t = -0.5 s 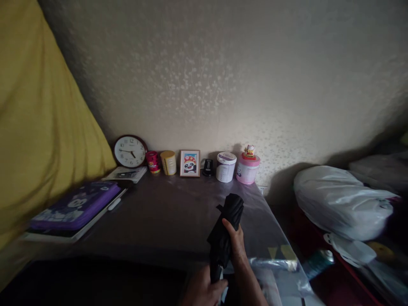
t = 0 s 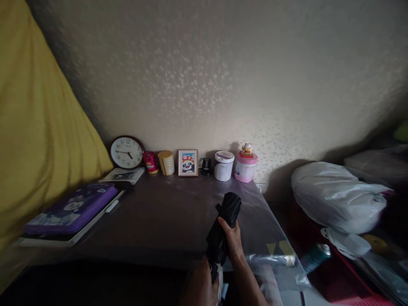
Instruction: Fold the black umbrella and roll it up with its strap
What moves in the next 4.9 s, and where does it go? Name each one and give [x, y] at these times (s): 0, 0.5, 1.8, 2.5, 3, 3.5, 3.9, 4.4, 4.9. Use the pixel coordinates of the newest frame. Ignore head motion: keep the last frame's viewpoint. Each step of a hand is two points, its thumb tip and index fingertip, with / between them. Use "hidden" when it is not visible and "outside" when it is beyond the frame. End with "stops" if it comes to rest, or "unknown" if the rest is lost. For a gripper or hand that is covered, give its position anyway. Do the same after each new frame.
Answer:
black folding umbrella: [222, 231] [223, 232] [216, 239] [208, 241] [202, 242] [203, 243] [205, 242] [207, 244] [211, 243]
right hand: [220, 218]/[225, 216] [223, 219]/[222, 218] [217, 226]/[214, 227] [211, 228]/[214, 214] [214, 243]/[212, 232] [216, 240]/[213, 240] [215, 239]/[207, 242] [210, 241]/[204, 242] [214, 225]/[226, 211]

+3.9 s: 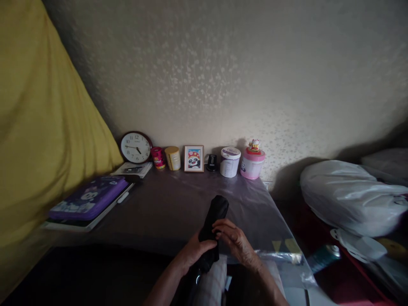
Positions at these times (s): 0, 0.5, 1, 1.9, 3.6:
black folding umbrella: [210, 235] [212, 237] [216, 237] [223, 233] [217, 228]
left hand: [217, 242]/[217, 231] [218, 247]/[217, 231] [221, 243]/[222, 233] [226, 256]/[219, 234] unknown
right hand: [220, 233]/[212, 235] [215, 235]/[210, 235] [220, 220]/[232, 207] [232, 207]/[231, 205] [227, 213]/[230, 204]

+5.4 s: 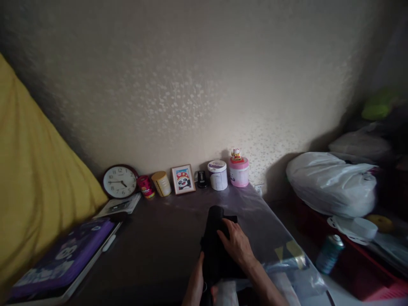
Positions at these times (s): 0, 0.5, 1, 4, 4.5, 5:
black folding umbrella: [215, 244] [213, 249] [212, 251] [218, 228] [218, 235] [224, 238]
right hand: [220, 232]/[220, 222] [215, 249]/[206, 243] [208, 251]/[201, 247] unknown

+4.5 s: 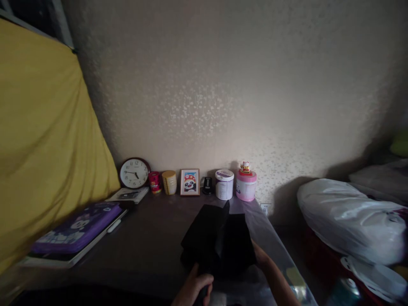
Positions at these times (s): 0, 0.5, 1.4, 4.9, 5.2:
black folding umbrella: [215, 241] [221, 246] [221, 248] [230, 259] [231, 255]
left hand: [212, 275]/[211, 279] [218, 281]/[213, 262] [220, 285]/[215, 261] [215, 303]/[213, 266] [210, 292]/[209, 260]

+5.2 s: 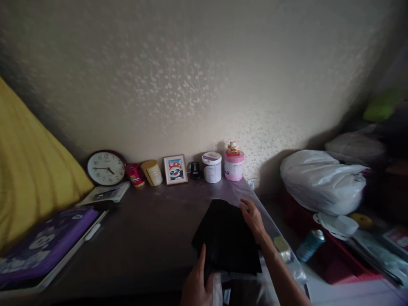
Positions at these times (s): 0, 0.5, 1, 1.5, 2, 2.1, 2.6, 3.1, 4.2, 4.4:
right hand: [241, 205]/[239, 201] [248, 231]/[249, 223] [236, 240]/[237, 228] [217, 232]/[218, 219] [206, 239]/[204, 228] [205, 242]/[201, 232] [210, 238]/[202, 233] [216, 218]/[210, 215] [207, 225]/[203, 226] [216, 210]/[212, 206]

